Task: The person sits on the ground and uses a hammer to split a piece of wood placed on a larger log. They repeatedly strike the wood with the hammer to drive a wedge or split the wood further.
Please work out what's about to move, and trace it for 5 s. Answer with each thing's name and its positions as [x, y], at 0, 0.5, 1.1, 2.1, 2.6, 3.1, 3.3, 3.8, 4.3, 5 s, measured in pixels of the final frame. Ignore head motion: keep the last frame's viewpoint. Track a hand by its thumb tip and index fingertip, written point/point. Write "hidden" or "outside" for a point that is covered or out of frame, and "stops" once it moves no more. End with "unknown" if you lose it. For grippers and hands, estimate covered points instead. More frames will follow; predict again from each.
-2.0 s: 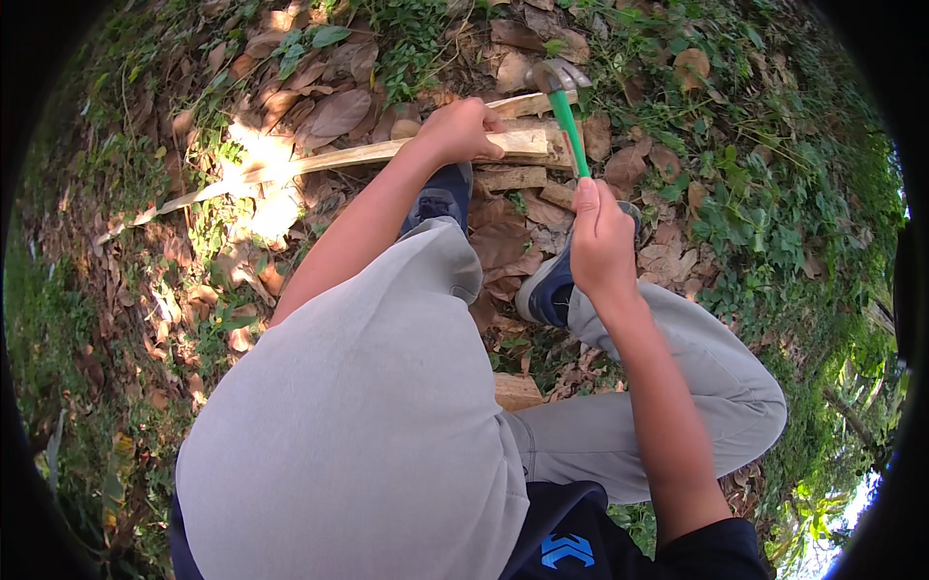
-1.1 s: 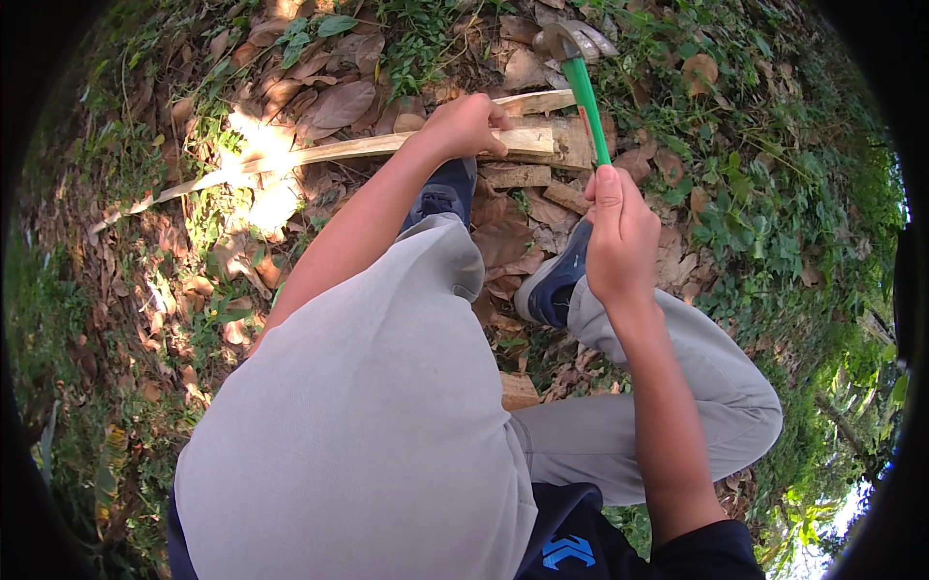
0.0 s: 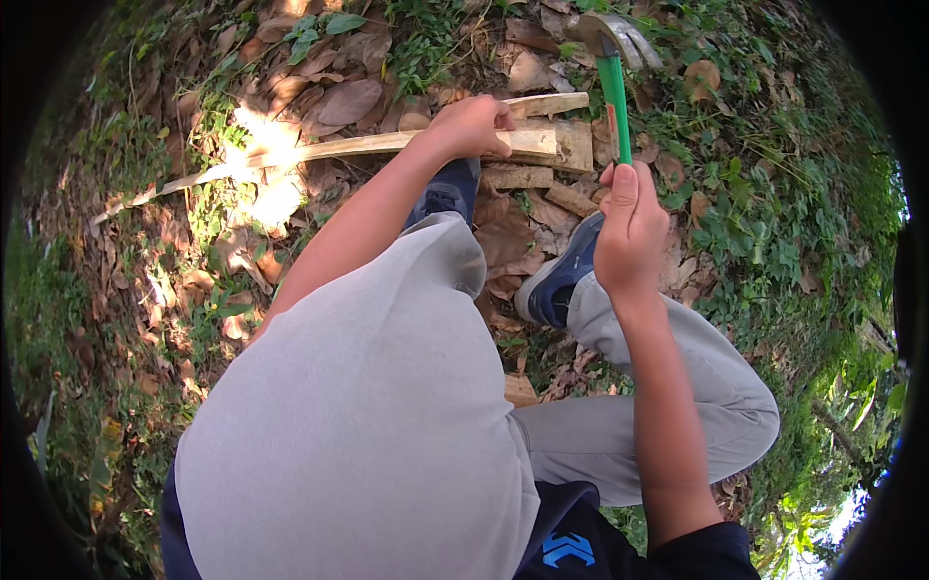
green-handled claw hammer: [617, 106] [626, 101] [630, 115] [621, 108] [636, 82] [599, 97] [577, 150] [597, 131] [619, 130] [568, 162]
right hand: [621, 163]/[605, 183] [627, 167]/[612, 186] [618, 179]/[606, 190] [621, 171]/[607, 187] [642, 152]/[619, 174] [616, 162]/[604, 185] [596, 195]/[587, 212] [608, 184]/[595, 204] [619, 185]/[597, 200] [584, 203]/[576, 226]

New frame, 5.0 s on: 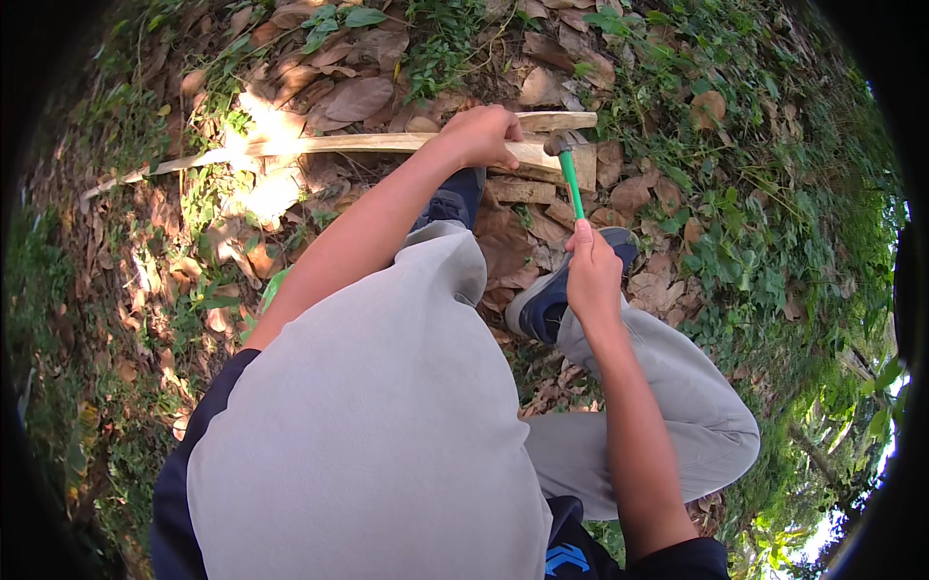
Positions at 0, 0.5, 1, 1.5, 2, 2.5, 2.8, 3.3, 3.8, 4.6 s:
green-handled claw hammer: [570, 180] [578, 186] [569, 179] [572, 174] [590, 161] [607, 154] [596, 134] [576, 143] [561, 168] [595, 163]
right hand: [584, 221]/[573, 243] [585, 222]/[573, 248] [579, 218]/[575, 238] [580, 213]/[576, 234] [592, 207]/[581, 225] [604, 201]/[592, 216] [611, 185]/[601, 215] [589, 192]/[578, 221] [575, 215]/[564, 238] [600, 208]/[585, 232]

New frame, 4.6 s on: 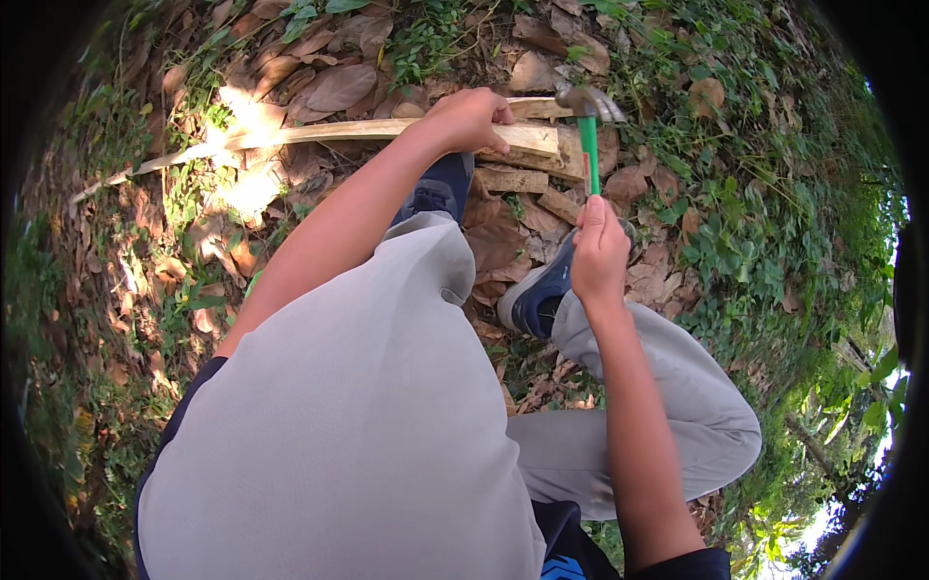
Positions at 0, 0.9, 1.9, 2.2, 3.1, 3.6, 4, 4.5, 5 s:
green-handled claw hammer: [591, 149] [654, 96] [634, 94] [574, 162] [651, 85] [637, 105] [568, 171] [593, 145] [684, 51]
right hand: [596, 197]/[580, 222] [658, 158]/[626, 184] [647, 145]/[622, 193] [594, 192]/[582, 229] [657, 144]/[626, 174] [648, 164]/[614, 197] [583, 207]/[566, 245] [605, 190]/[588, 220] [696, 112]/[654, 147]

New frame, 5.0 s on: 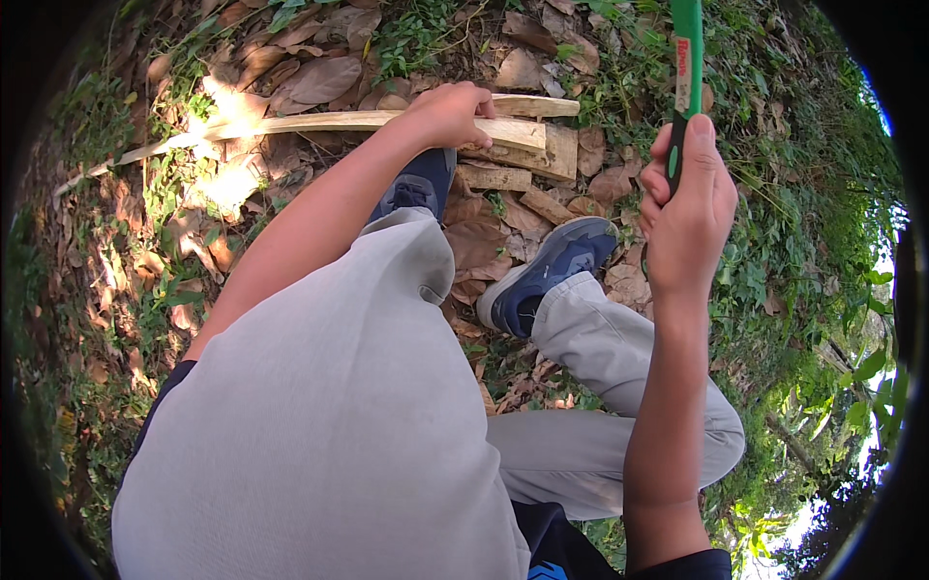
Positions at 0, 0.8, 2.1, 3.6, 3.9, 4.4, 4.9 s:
green-handled claw hammer: [687, 58] [709, 71] [681, 105] [566, 146] [644, 98] [611, 96] [562, 145]
right hand: [695, 119]/[649, 152] [693, 129]/[651, 155] [665, 156]/[628, 185] [574, 182]/[570, 217] [639, 154]/[616, 183] [612, 153]/[593, 186] [573, 188]/[567, 222]

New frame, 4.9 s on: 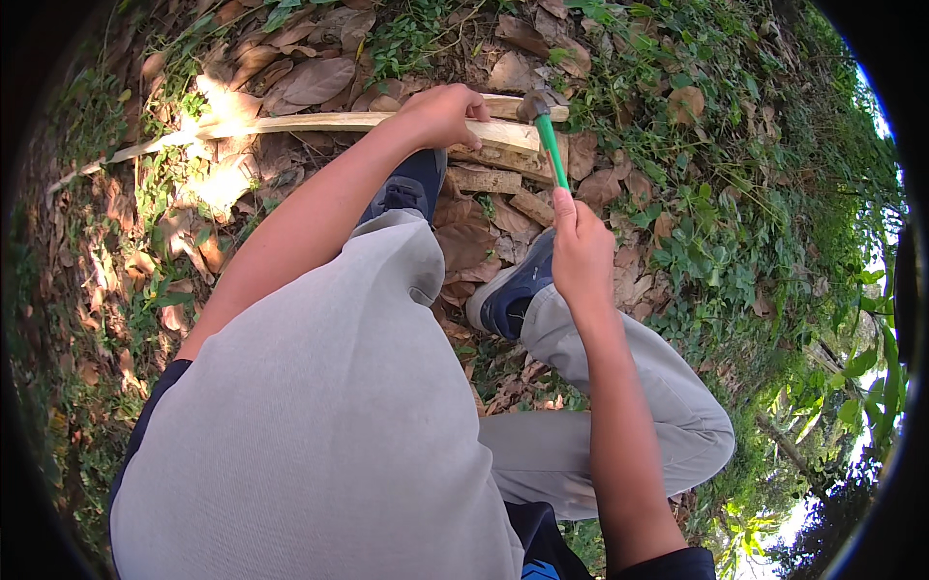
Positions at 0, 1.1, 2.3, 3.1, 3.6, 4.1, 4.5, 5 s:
green-handled claw hammer: [552, 148] [536, 174] [553, 171] [548, 165] [562, 165] [654, 115] [636, 92] [597, 112]
right hand: [562, 191]/[556, 224] [546, 211]/[547, 237] [554, 208]/[554, 228] [550, 206]/[546, 231] [558, 199]/[559, 220] [630, 154]/[613, 175] [640, 139]/[621, 180] [604, 155]/[593, 195]

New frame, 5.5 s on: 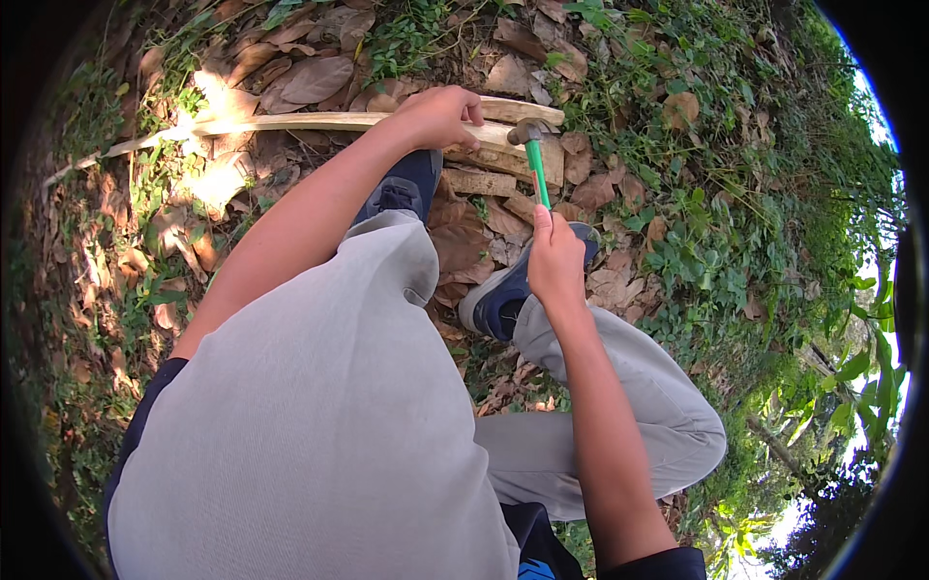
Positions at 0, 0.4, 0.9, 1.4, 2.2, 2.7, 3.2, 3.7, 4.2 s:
green-handled claw hammer: [539, 170] [708, 112] [672, 61] [585, 158] [586, 177] [562, 176] [590, 162] [731, 69] [650, 91]
right hand: [547, 204]/[546, 227] [665, 153]/[633, 179] [667, 117]/[634, 154] [587, 198]/[567, 235] [583, 214]/[576, 238] [556, 217]/[565, 233] [570, 204]/[576, 211] [695, 112]/[684, 131] [647, 139]/[631, 169]

